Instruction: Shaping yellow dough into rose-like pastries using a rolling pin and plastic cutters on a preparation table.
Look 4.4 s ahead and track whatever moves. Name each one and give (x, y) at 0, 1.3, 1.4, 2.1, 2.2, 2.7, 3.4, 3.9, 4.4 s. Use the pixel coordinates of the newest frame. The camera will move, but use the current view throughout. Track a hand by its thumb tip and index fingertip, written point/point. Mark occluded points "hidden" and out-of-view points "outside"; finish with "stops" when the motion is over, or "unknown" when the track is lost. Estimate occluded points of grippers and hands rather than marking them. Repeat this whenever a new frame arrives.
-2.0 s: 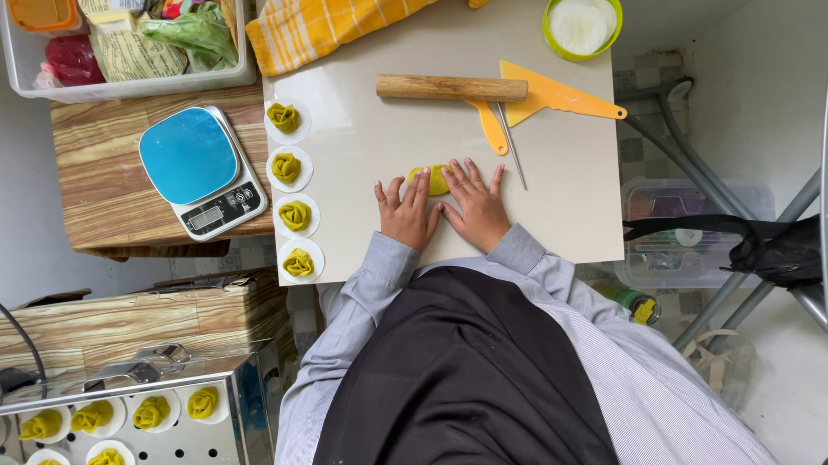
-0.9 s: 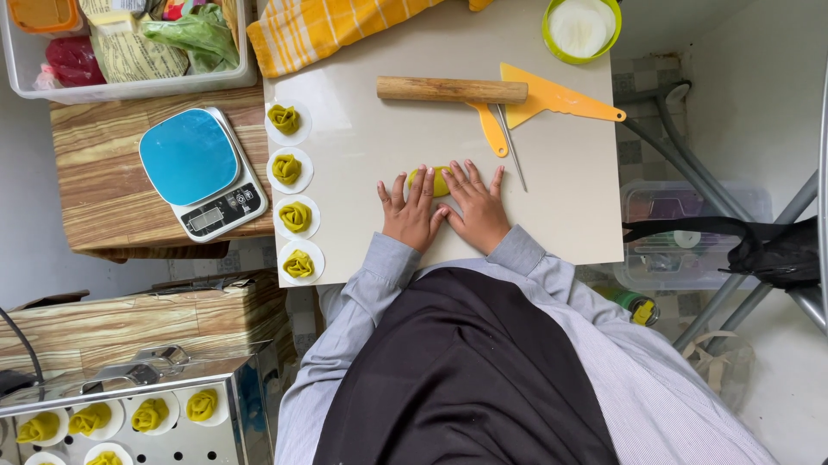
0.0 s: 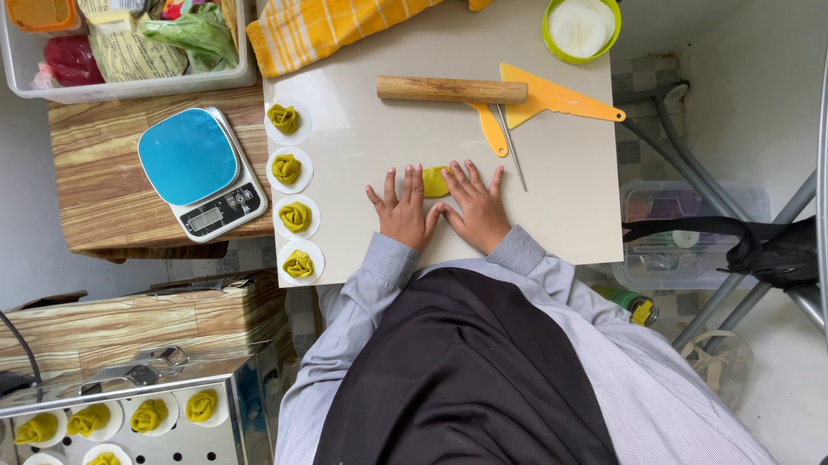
left hand: (443, 203)/(419, 166) (432, 208)/(422, 219) (419, 207)/(418, 227) (426, 207)/(427, 201) (425, 207)/(422, 192) (420, 207)/(410, 189) stops
right hand: (440, 207)/(442, 172) (445, 202)/(443, 190) (444, 203)/(442, 189) (445, 203)/(442, 194) (445, 203)/(442, 194) (444, 204)/(442, 194) (444, 204)/(441, 194) (442, 208)/(438, 192) (446, 204)/(443, 187)

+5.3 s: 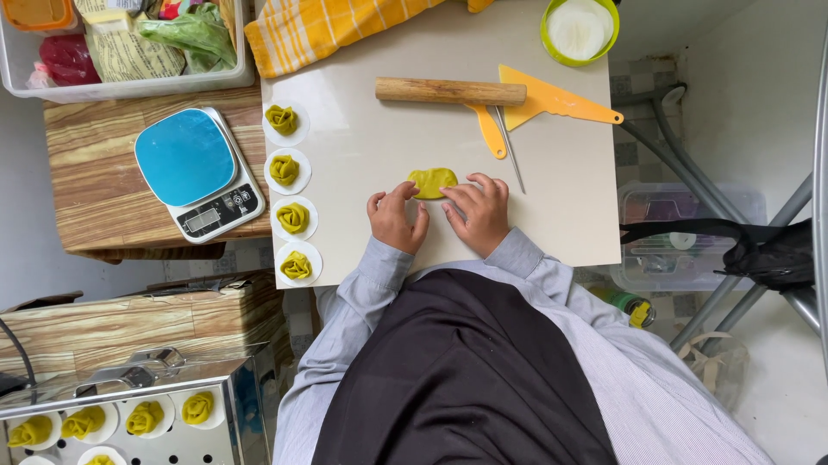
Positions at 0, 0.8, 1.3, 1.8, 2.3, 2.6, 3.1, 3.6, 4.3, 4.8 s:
wooden rolling pin: (450, 90) (450, 90) (450, 90) (450, 90) (450, 90) (450, 90) (450, 90) (450, 90) (451, 93) (439, 142)
left hand: (421, 205)/(413, 184) (420, 202)/(405, 175) (430, 207)/(412, 172) (442, 212)/(424, 171) (436, 205)/(412, 168) (434, 204)/(412, 169) (434, 203)/(410, 169) (433, 204)/(411, 169) (431, 206)/(407, 170) (405, 199)/(386, 172)
right hand: (444, 205)/(440, 193) (443, 206)/(439, 197) (441, 203)/(444, 177) (440, 206)/(438, 177) (441, 205)/(441, 175) (441, 205)/(440, 176) (440, 206)/(440, 178) (441, 206)/(439, 180) (467, 115)/(475, 76) (460, 153)/(461, 133)

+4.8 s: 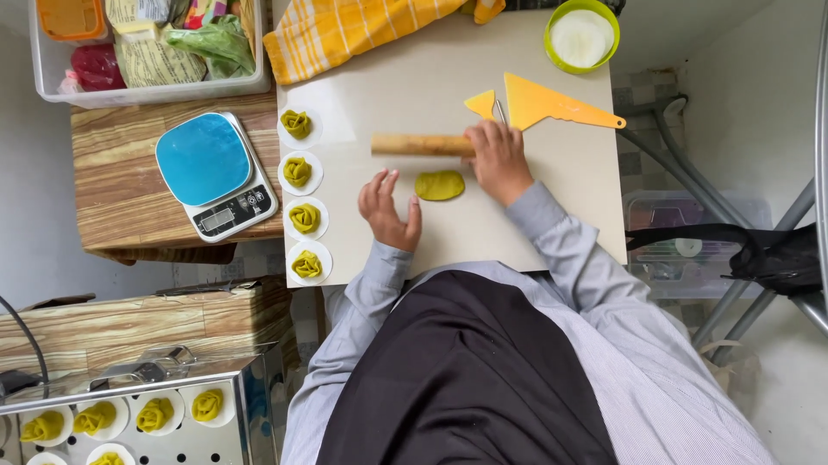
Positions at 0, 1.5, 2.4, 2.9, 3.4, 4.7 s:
wooden rolling pin: (446, 145) (443, 194) (441, 178) (443, 196) (442, 182) (442, 179)
left hand: (414, 199)/(396, 173) (421, 192)/(393, 164) (416, 163)/(391, 136) (424, 195)/(391, 166) (418, 163)/(393, 139) (417, 157)/(387, 132)
right hand: (467, 156)/(468, 137) (468, 195)/(475, 159) (467, 167)/(468, 136) (466, 201)/(473, 165) (468, 170)/(467, 148) (469, 159)/(465, 139)

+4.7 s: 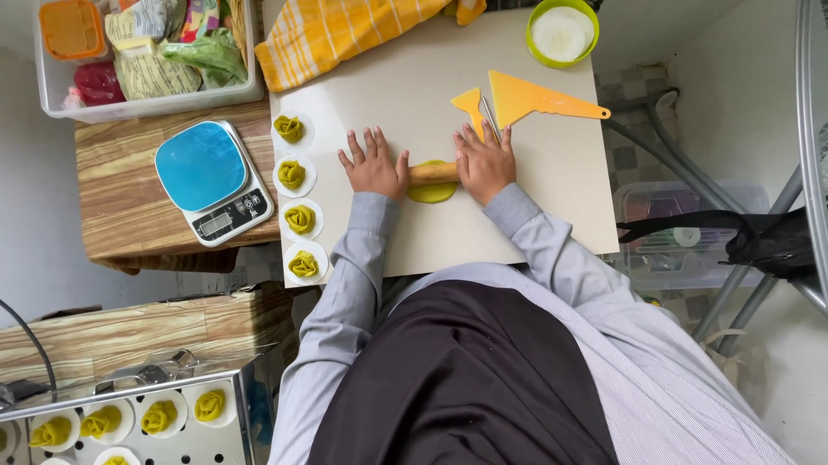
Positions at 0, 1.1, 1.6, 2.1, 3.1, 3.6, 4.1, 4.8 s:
wooden rolling pin: (432, 173) (432, 185) (430, 174) (432, 184) (431, 182) (430, 178) (426, 167) (421, 115)
left hand: (407, 153)/(377, 130) (414, 178)/(378, 151) (408, 158)/(371, 132) (412, 179)/(375, 152) (411, 183)/(377, 153) (412, 173)/(373, 143) (403, 152)/(367, 122) (411, 193)/(364, 164)
right hand: (457, 153)/(454, 134) (461, 163)/(459, 143) (463, 152)/(461, 124) (462, 169)/(459, 141) (459, 172)/(460, 138) (455, 160)/(457, 129) (450, 143)/(454, 112) (440, 130)/(437, 104)

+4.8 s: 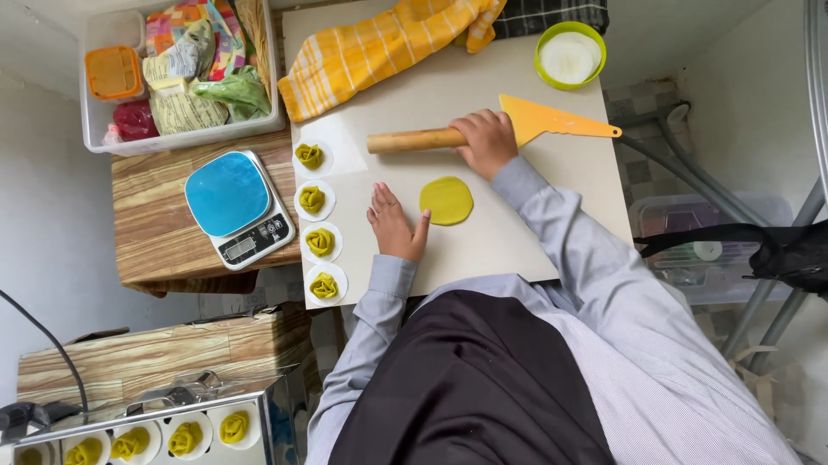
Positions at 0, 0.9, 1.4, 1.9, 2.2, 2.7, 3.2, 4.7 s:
wooden rolling pin: (437, 138) (418, 94) stops
small orange plastic scraper: (488, 137) (488, 137) (488, 137) (482, 152) (480, 151) (473, 160) (478, 164) (456, 193)
left hand: (429, 212)/(383, 185) (444, 226)/(419, 186) (445, 227)/(419, 186) (446, 227)/(419, 186) (446, 226)/(419, 185) (446, 226)/(419, 185) (446, 226)/(417, 186) (436, 217)/(406, 185)
right hand: (456, 151)/(452, 126) (512, 192)/(519, 169) (506, 182)/(514, 162) (493, 181)/(495, 179) (490, 179)/(496, 162) (490, 180)/(492, 164) (491, 175)/(498, 155) (453, 199)/(455, 192)

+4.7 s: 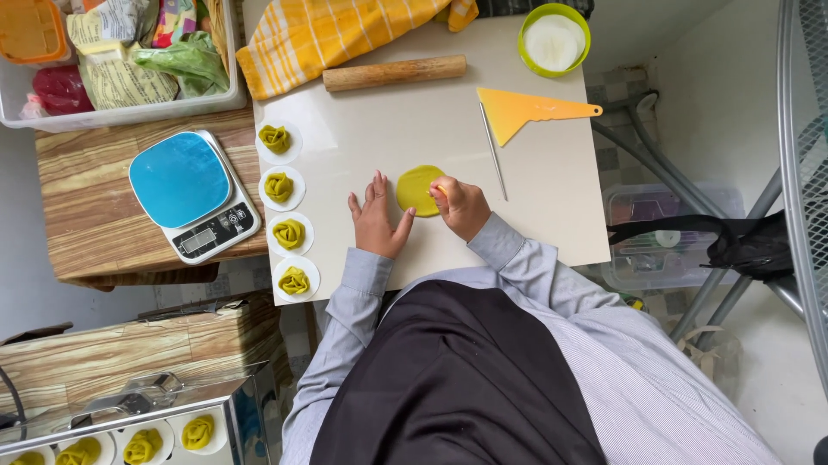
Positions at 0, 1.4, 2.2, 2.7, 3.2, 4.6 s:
small orange plastic scraper: (440, 192) (468, 231) (467, 233) (472, 232) (486, 218) (447, 177)
right hand: (432, 192)/(434, 185) (457, 230)/(460, 224) (455, 233)/(455, 227) (459, 233)/(457, 227) (475, 219)/(472, 206) (437, 181)/(443, 176)

